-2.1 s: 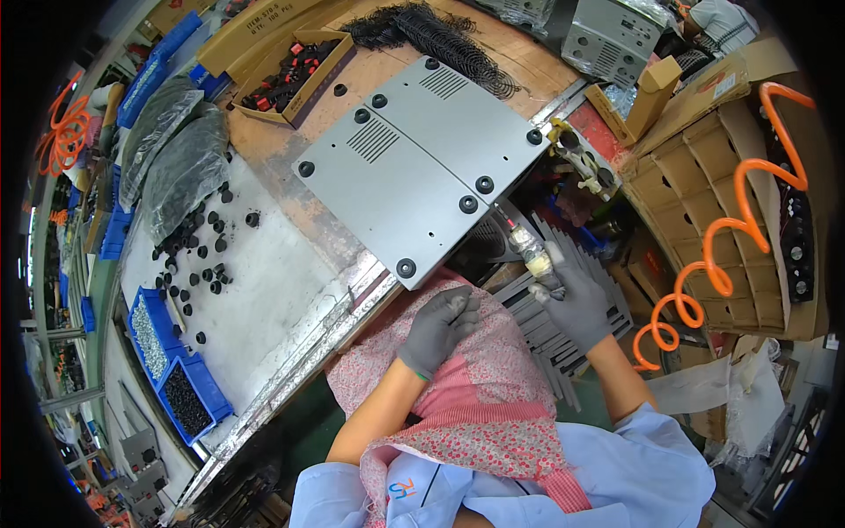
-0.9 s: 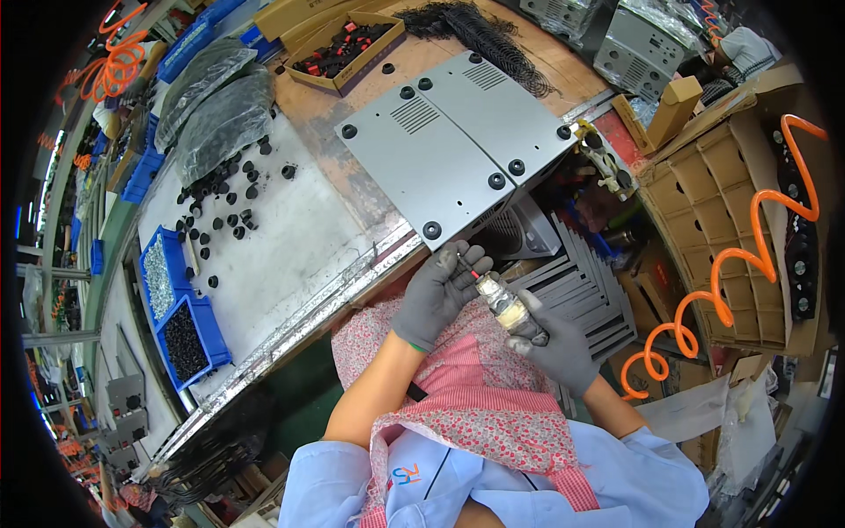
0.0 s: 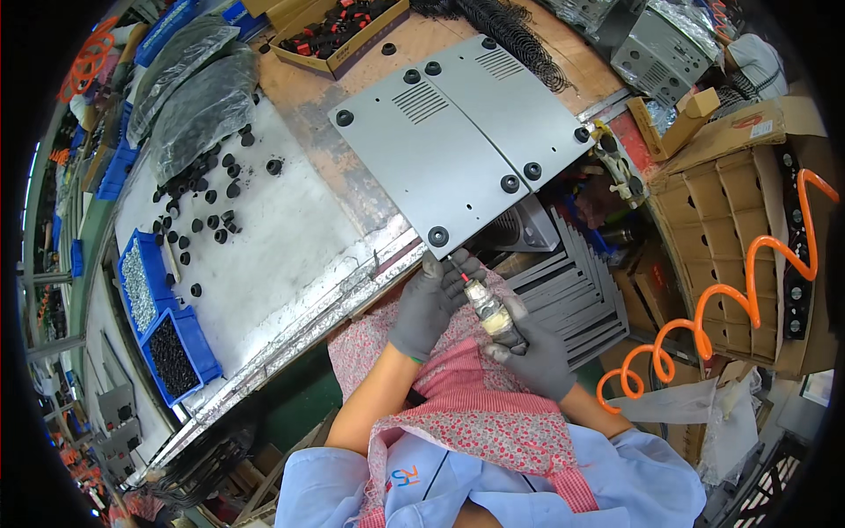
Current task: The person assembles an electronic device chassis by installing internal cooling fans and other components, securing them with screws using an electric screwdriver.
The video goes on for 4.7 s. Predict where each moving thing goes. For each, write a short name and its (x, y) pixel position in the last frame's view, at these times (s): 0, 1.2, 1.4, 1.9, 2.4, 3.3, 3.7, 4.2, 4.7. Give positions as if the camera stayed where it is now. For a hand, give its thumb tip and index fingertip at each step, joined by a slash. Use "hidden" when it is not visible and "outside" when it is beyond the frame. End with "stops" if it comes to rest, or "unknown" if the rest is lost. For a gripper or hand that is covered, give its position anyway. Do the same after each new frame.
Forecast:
pneumatic screwdriver with taped body: (494, 317) (633, 170) (662, 153) (635, 156) stops
gray L-shaped metal chassis panel: (425, 156) (456, 178) (390, 158) (366, 149) (318, 179) (318, 175) (319, 177) (311, 188) (311, 188)
gray L-shaped metal chassis panel: (508, 108) (508, 108) (508, 108) (511, 102) (504, 104) (441, 109) stops
black cooling fan with red wire: hidden hidden hidden hidden hidden (792, 272) (799, 242) (540, 283) (480, 223)
black cooling fan with red wire: hidden hidden hidden hidden hidden hidden (793, 244) (501, 301) (458, 250)
left hand: (429, 258)/(463, 256) (454, 283)/(473, 253) (336, 253)/(347, 209) (412, 261)/(409, 257) (377, 200)/(348, 212) (398, 196)/(364, 199) (423, 229)/(401, 177) (436, 293)/(557, 249) (454, 249)/(493, 216)
right hand: (490, 353)/(506, 300) (645, 191)/(648, 161) (647, 147)/(647, 142) (553, 142)/(574, 140) (441, 164)/(439, 145) (784, 284)/(806, 262) (784, 243)/(809, 234) (555, 336)/(510, 236) (493, 282)/(493, 229)

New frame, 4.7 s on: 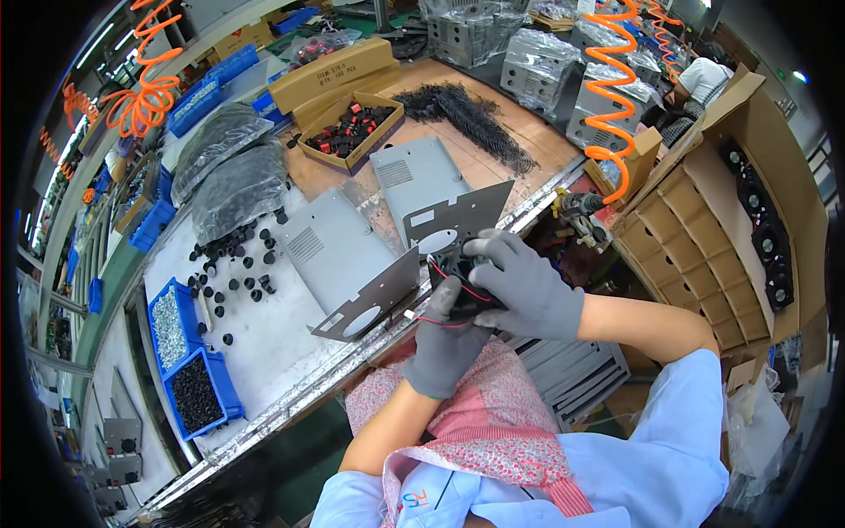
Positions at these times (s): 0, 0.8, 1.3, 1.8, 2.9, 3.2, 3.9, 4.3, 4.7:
gray L-shaped metal chassis panel: (347, 264) (347, 264) (347, 264) (347, 264) (331, 253) (336, 252) (328, 258) stops
gray L-shaped metal chassis panel: (436, 198) (436, 198) (436, 198) (436, 198) (419, 194) (421, 194) (398, 192) stops
black cooling fan with red wire: (465, 268) (456, 179) (437, 237) hidden (417, 227) stops
black cooling fan with red wire: (452, 290) (369, 317) (380, 327) (364, 305) (339, 305) stops
black wire fan grille: hidden hidden hidden hidden hidden hidden hidden (519, 159) (492, 203)
black wire fan grille: hidden hidden hidden hidden hidden hidden hidden (519, 161) (493, 203)
left hand: (448, 285)/(474, 263) (346, 309)/(373, 294) (349, 317)/(391, 302) (316, 308)/(367, 275) (338, 311)/(292, 280) (361, 311)/(340, 290) (359, 316)/(331, 296) (351, 317)/(330, 299) (357, 320)/(328, 301)
right hand: (481, 315)/(475, 272) (477, 172)/(460, 164) (455, 215)/(438, 211) (403, 322)/(362, 315) (423, 230)/(414, 196) (454, 222)/(439, 216) (496, 166)/(487, 117) (506, 171)/(536, 147) (481, 218)/(506, 186)

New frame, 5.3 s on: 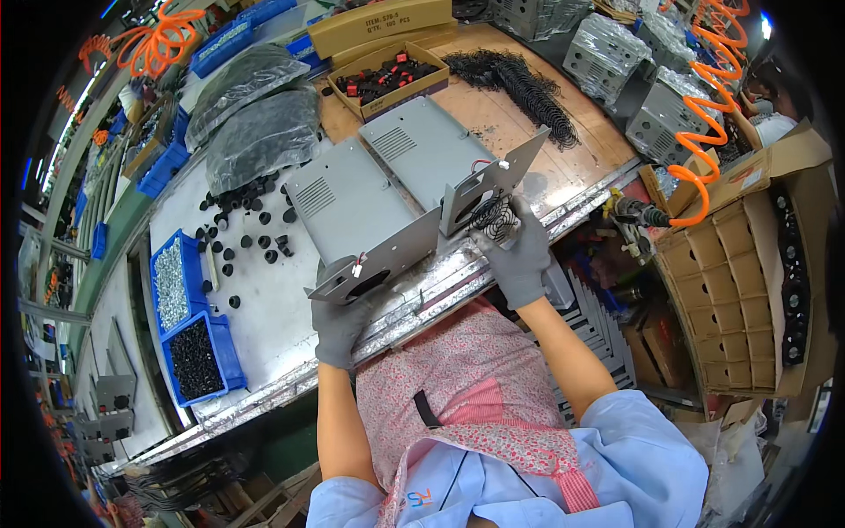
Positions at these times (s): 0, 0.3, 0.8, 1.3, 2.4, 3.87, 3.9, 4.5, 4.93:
pneumatic screwdriver with taped body: (639, 213) (639, 213) (639, 213) (639, 213) (641, 199) (423, 372) (425, 372) (433, 372) (436, 375)
black wire fan grille: (498, 220) (444, 284) (391, 304) (376, 296) stops
handful of black screws: hidden hidden hidden hidden (187, 367) (350, 334) (354, 333) (365, 334) (374, 334)
left hand: (388, 290)/(360, 265) (390, 284)/(367, 258) (341, 316)/(311, 275) (322, 340)/(311, 328) (179, 352)/(184, 360) (325, 327)/(342, 320) (329, 323)/(347, 316) (343, 316)/(358, 313) (347, 326)/(370, 314)
right hand: (473, 237)/(518, 198) (425, 301)/(451, 262) (411, 284)/(414, 277) (417, 281)/(421, 265) (665, 213)/(649, 184) (449, 410)/(441, 347) (447, 410)/(439, 347) (453, 409)/(448, 348) (462, 410)/(450, 359)

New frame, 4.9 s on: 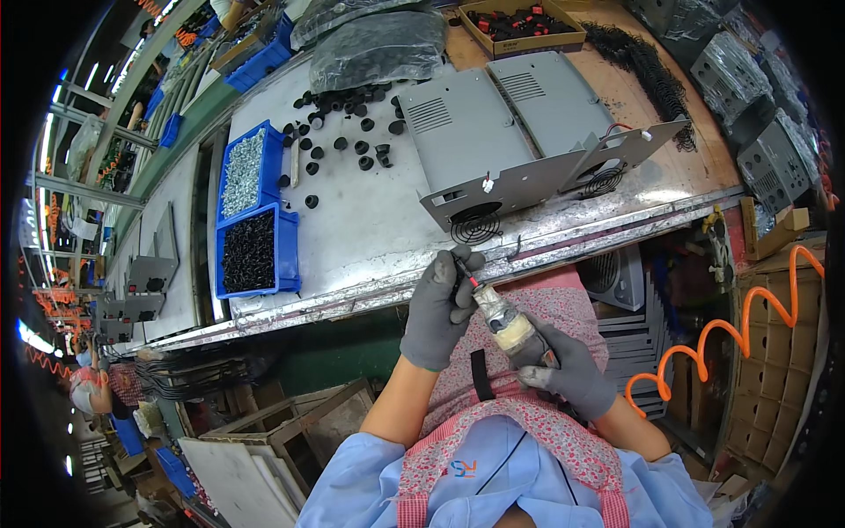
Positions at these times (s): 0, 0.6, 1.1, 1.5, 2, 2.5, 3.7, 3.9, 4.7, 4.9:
pneumatic screwdriver with taped body: (512, 331) (554, 315) (549, 311) (549, 308) (549, 296) (567, 292) (564, 292) (567, 292) (572, 300) (572, 299)
black cooling fan with red wire: (475, 211) (475, 211) (475, 211) (475, 211) (475, 211) (492, 205) (494, 199) (487, 202) stops
black wire fan grille: (475, 228) (473, 228) (482, 230) (478, 237) (482, 223) (506, 220) (499, 218) (498, 222) stops
left hand: (432, 254)/(460, 248) (457, 241)/(441, 237) (463, 243)/(452, 238) (457, 252)/(452, 246) (456, 241)/(449, 235) (499, 210)/(511, 197) (496, 209)/(503, 194) (492, 208)/(498, 189) (480, 192)/(486, 185) (481, 192)/(487, 185)
right hand: (524, 376)/(525, 320) (552, 358)/(566, 300) (550, 355)/(566, 294) (549, 354)/(567, 292) (549, 342)/(564, 285) (565, 340)/(585, 279) (578, 330)/(578, 275) (577, 317)/(573, 267) (579, 300)/(567, 259) (577, 298)/(568, 257)

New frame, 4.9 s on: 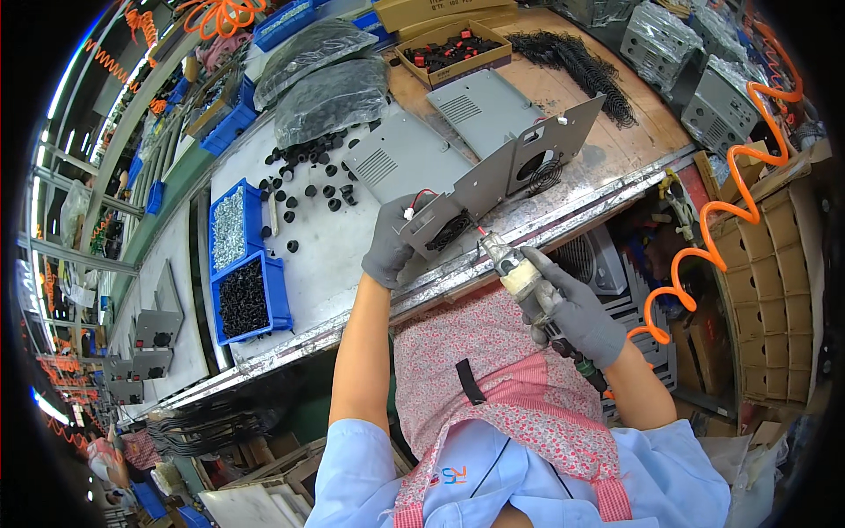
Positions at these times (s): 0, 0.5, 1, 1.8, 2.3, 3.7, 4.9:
pneumatic screwdriver with taped body: (522, 280) (522, 280) (524, 280) (485, 323) (486, 325) (480, 330) (463, 280)
left hand: (434, 210)/(441, 204) (435, 213)/(441, 200) (436, 211)/(438, 196) (385, 268)/(410, 253) (399, 279)/(413, 280) (392, 272)/(416, 274) (434, 261)/(441, 228)
right hand: (537, 284)/(525, 250) (537, 288)/(524, 252) (537, 287)/(525, 255) (507, 349)/(491, 298) (504, 350)/(491, 297) (499, 355)/(486, 306) (495, 298)/(469, 254)

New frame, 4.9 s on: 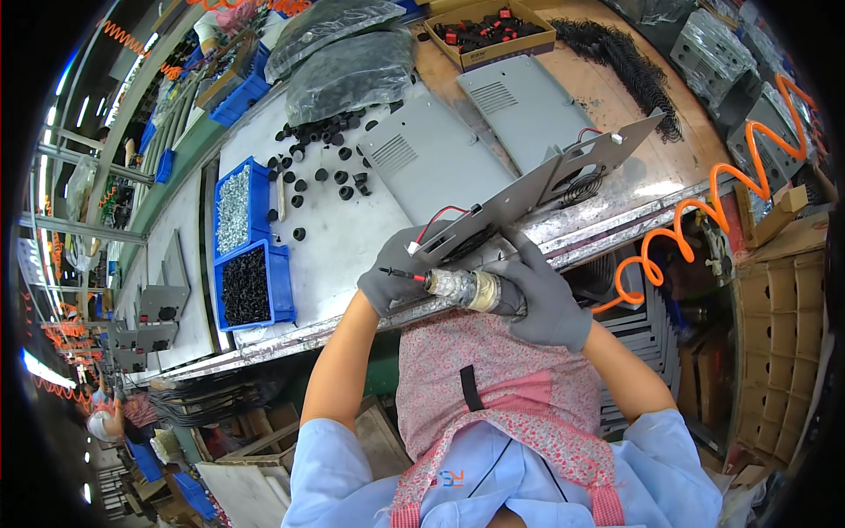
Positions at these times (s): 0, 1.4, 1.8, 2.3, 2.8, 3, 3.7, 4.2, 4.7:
pneumatic screwdriver with taped body: (478, 292) (497, 344) (496, 342) (505, 340) (494, 347) stops
handful of black screws: hidden hidden hidden (393, 278) (412, 302) (420, 297) (420, 301) (418, 309) (425, 314)
left hand: (449, 265)/(460, 230) (463, 267)/(451, 233) (466, 266)/(451, 234) (361, 258)/(393, 244) (393, 282)/(418, 266) (406, 272)/(427, 258) (406, 279)/(426, 265) (404, 291)/(419, 266) (419, 292)/(437, 271)
right hand: (509, 313)/(488, 265) (528, 352)/(499, 357) (528, 346)/(499, 357) (515, 363)/(510, 337) (506, 377)/(501, 336) (508, 376)/(504, 335) (504, 380)/(503, 336) (497, 383)/(491, 343) (501, 382)/(498, 339)

